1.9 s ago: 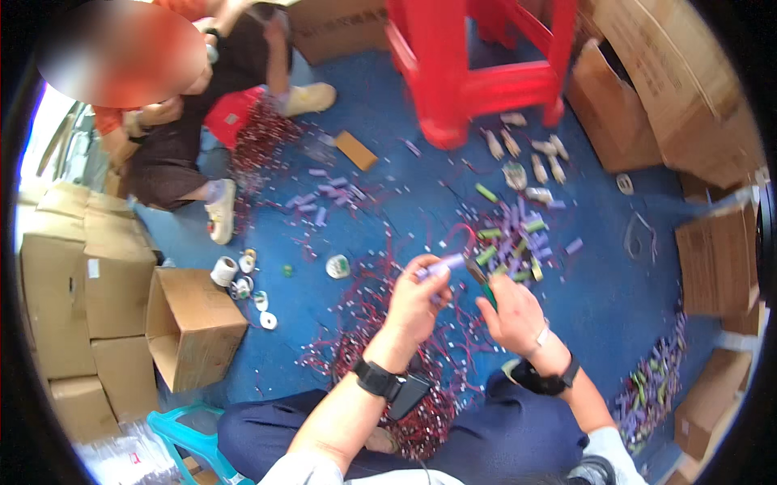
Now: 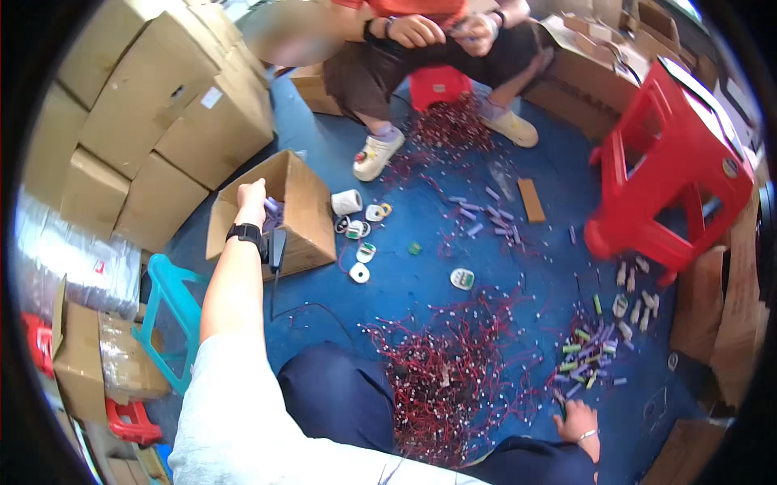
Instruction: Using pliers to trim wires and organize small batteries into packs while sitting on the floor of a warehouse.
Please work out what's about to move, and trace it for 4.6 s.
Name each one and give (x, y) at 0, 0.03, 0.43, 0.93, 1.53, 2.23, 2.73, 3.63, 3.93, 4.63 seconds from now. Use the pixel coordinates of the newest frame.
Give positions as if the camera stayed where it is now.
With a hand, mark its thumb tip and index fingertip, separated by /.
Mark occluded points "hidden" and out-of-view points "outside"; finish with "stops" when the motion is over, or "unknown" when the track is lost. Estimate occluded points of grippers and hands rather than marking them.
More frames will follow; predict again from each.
green-handled pliers: (561, 403) (567, 408) (557, 411) (563, 434) (575, 407) (586, 383) (596, 393) (583, 405) (592, 395) (550, 430)
bunch of purple batteries: hidden hidden hidden hidden (580, 326) (580, 365) (583, 374) (575, 382) (577, 365) hidden
left hand: (278, 176)/(275, 181) (289, 175)/(284, 179) (532, 288)/(531, 280) (589, 323)/(595, 322) (578, 332)/(575, 334) (576, 374)/(577, 371) (580, 379)/(578, 384) (575, 390)/(578, 386) (579, 369)/(579, 371) (565, 329)/(570, 323)
right hand: (558, 423)/(570, 413) (559, 422)/(572, 413) (549, 429)/(559, 421) (553, 447)/(563, 443) (567, 419)/(572, 415) (573, 392)/(582, 388) (581, 407)/(596, 402) (571, 422)/(583, 419) (592, 403)/(576, 409) (542, 442)/(549, 439)

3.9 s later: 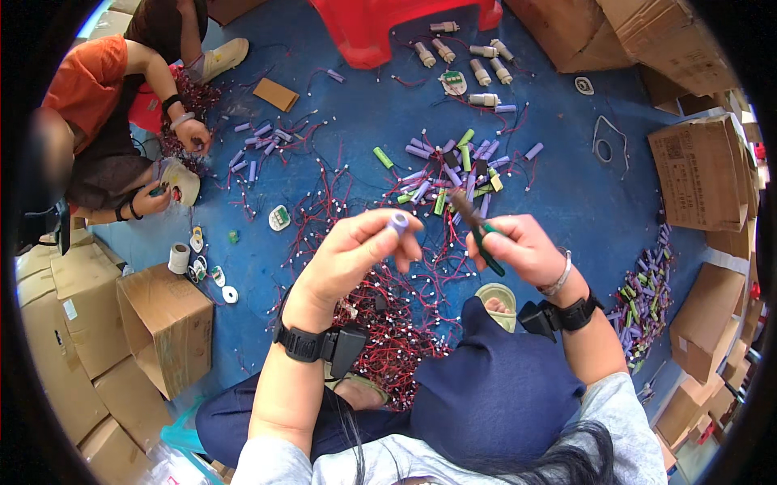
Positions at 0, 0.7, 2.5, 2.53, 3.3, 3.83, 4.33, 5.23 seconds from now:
green-handled pliers: (477, 227) (501, 266) (443, 226) (443, 226) (445, 226) (482, 200) (460, 289) (463, 239)
bunch of purple batteries: (398, 226) hidden (387, 233) (387, 232) (391, 235) (428, 233) (397, 157) (373, 214)
left hand: (397, 233)/(418, 224) (413, 164)/(415, 153) (395, 229)/(394, 203) (394, 229)/(393, 203) (398, 230)/(398, 203) (431, 228)/(429, 236) (410, 161)/(412, 159) (381, 221)/(382, 216)
right hand: (481, 241)/(474, 256) (503, 285)/(510, 274) (449, 255)/(462, 234) (449, 256)/(461, 235) (453, 253)/(464, 233) (479, 223)/(490, 227) (476, 298)/(476, 290) (472, 260)/(479, 248)

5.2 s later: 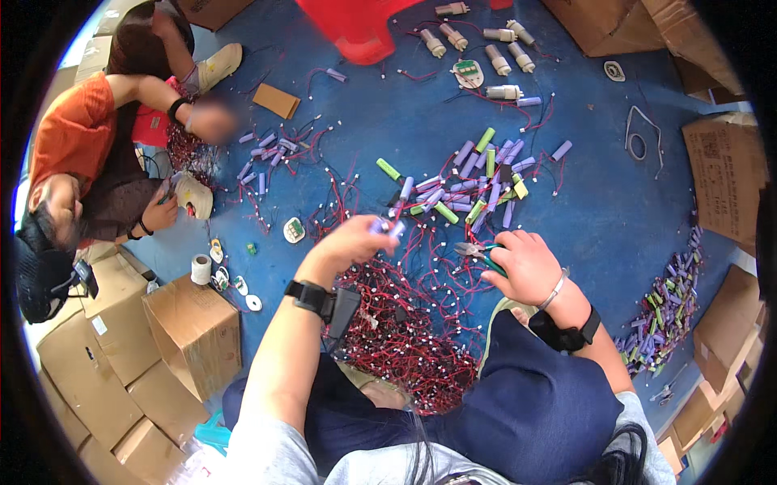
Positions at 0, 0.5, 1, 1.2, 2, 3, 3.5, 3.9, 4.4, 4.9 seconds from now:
green-handled pliers: (483, 253) (452, 249) (451, 256) (455, 263) (514, 278) (507, 257) (457, 247) (456, 240) (463, 242) (464, 250)
bunch of purple batteries: (387, 228) (375, 248) (396, 258) (404, 262) (357, 230) (376, 188) (388, 237) (394, 249) (389, 240) (407, 257)
left hand: (395, 237)/(397, 228) (396, 262)/(394, 227) (412, 272)/(408, 239) (421, 277)/(416, 254) (373, 210)/(371, 207) (385, 183)/(381, 181) (373, 212)/(384, 216) (381, 227)/(392, 234) (410, 239)/(402, 220) (423, 250)/(419, 232)
right hand: (492, 276)/(500, 263) (452, 276)/(468, 260) (445, 284)/(460, 268) (454, 287)/(472, 279) (519, 299)/(529, 285) (505, 284)/(515, 269) (452, 276)/(466, 254) (445, 269)/(461, 247) (457, 270)/(474, 253) (461, 276)/(479, 263)

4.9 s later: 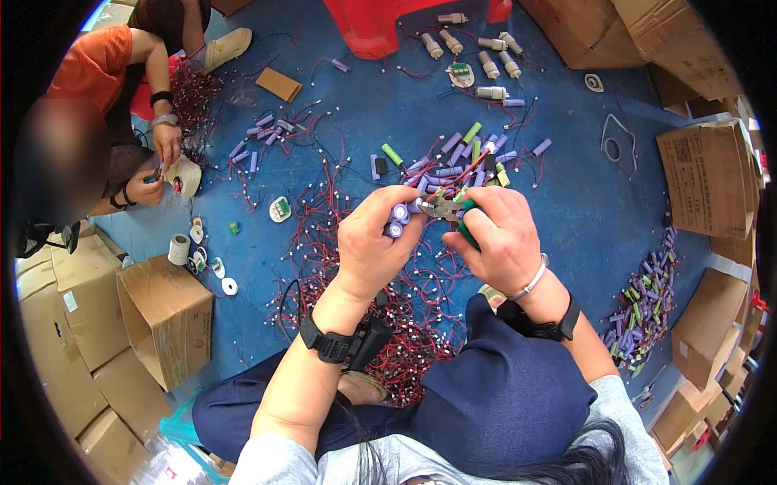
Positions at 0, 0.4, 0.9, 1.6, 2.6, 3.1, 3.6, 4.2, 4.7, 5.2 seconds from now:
green-handled pliers: (455, 212) (462, 203) (463, 274) (471, 229) (531, 206) (494, 228) (436, 230) (341, 253) (308, 274) (311, 269)
bunch of purple batteries: (401, 216) (402, 202) (349, 210) (285, 192) (159, 319) hidden hidden hidden hidden hidden
purple battery: (374, 166) (374, 166) (374, 166) (374, 166) (374, 166) (374, 166) (389, 159) (305, 261) (291, 289) (290, 281)
black foam pad: (381, 166) (381, 166) (381, 166) (381, 166) (381, 166) (381, 166) (353, 207) (319, 262) (298, 289) (301, 287)
left hand: (416, 212)/(415, 190) (415, 204)/(405, 198) (355, 199)/(355, 184) (250, 179)/(271, 159) (131, 324)/(145, 329) (329, 193)/(332, 182) (387, 167)/(381, 156) (315, 271)/(315, 256) (299, 294)/(302, 282) (291, 275)/(301, 270)
right hand: (452, 239)/(470, 223) (465, 222)/(480, 220) (480, 290)/(480, 276) (468, 251)/(479, 235) (536, 229)/(540, 207) (506, 253)/(514, 236) (428, 250)/(444, 241) (325, 273)/(332, 267) (296, 293)/(306, 291) (299, 287)/(306, 284)

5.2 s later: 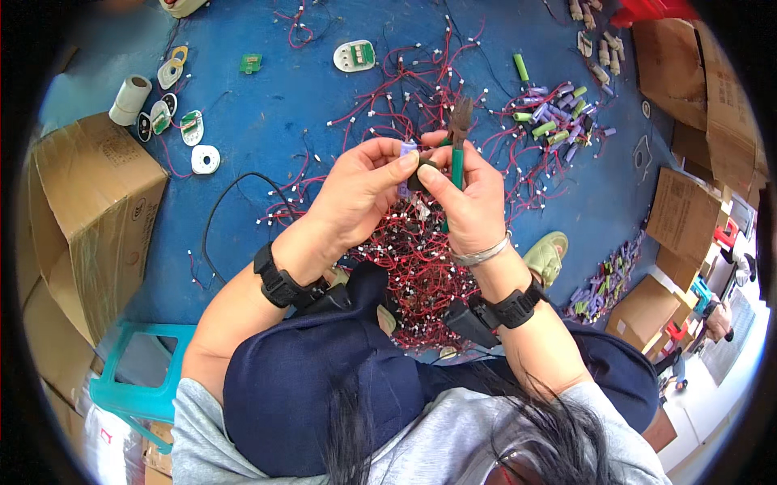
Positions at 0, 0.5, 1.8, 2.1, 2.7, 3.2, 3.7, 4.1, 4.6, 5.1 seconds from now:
green-handled pliers: (458, 152) (440, 132) (403, 157) (386, 157) (388, 168) (365, 175) (434, 133) (365, 131) (354, 136) (364, 127)
purple battery: (407, 160) (348, 144) (338, 159) (336, 163) (339, 144) (308, 132) (287, 126) (285, 131) (289, 134) (297, 132)
left hand: (412, 150)/(413, 148) (351, 131)/(350, 135) (351, 160)/(341, 144) (349, 168)/(339, 148) (349, 151)/(339, 141) (292, 127)/(314, 130) (274, 120)/(288, 85) (268, 126)/(275, 107) (267, 129)/(281, 108) (265, 136)/(282, 117)
right hand: (422, 172)/(429, 171) (438, 156)/(448, 147) (407, 177)/(415, 161) (390, 180)/(403, 165) (380, 180)/(387, 197) (365, 174)/(362, 198) (448, 154)/(459, 145) (383, 161)/(387, 143) (372, 165)/(383, 144) (369, 154)/(391, 141)

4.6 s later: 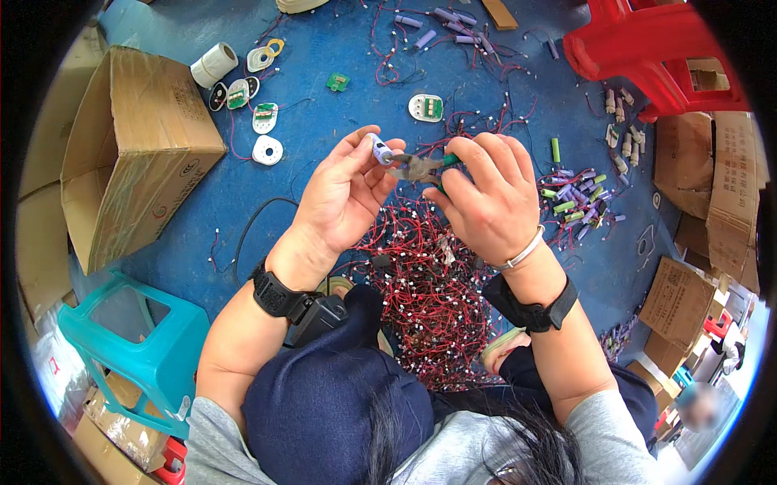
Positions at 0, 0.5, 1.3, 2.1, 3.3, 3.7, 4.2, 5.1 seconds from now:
green-handled pliers: (432, 170) (441, 166) (473, 143) (481, 154) (426, 175) (438, 213) (427, 227) (447, 233)
purple battery: (380, 150) (393, 151) (395, 160) (383, 174) (384, 194) (108, 106) hidden hidden
left hand: (360, 141)/(373, 128) (360, 144)/(378, 135) (397, 166)/(394, 149) (387, 183)/(389, 161) (390, 201)/(390, 192) (97, 128)/(98, 118) (148, 117)/(150, 104) (359, 224)/(362, 218)
right hand: (439, 197)/(454, 182) (438, 188)/(460, 182) (460, 182)/(475, 161) (458, 158)/(451, 163) (409, 184)/(419, 179) (427, 229)/(440, 219) (434, 248)/(440, 232) (464, 250)/(459, 238)

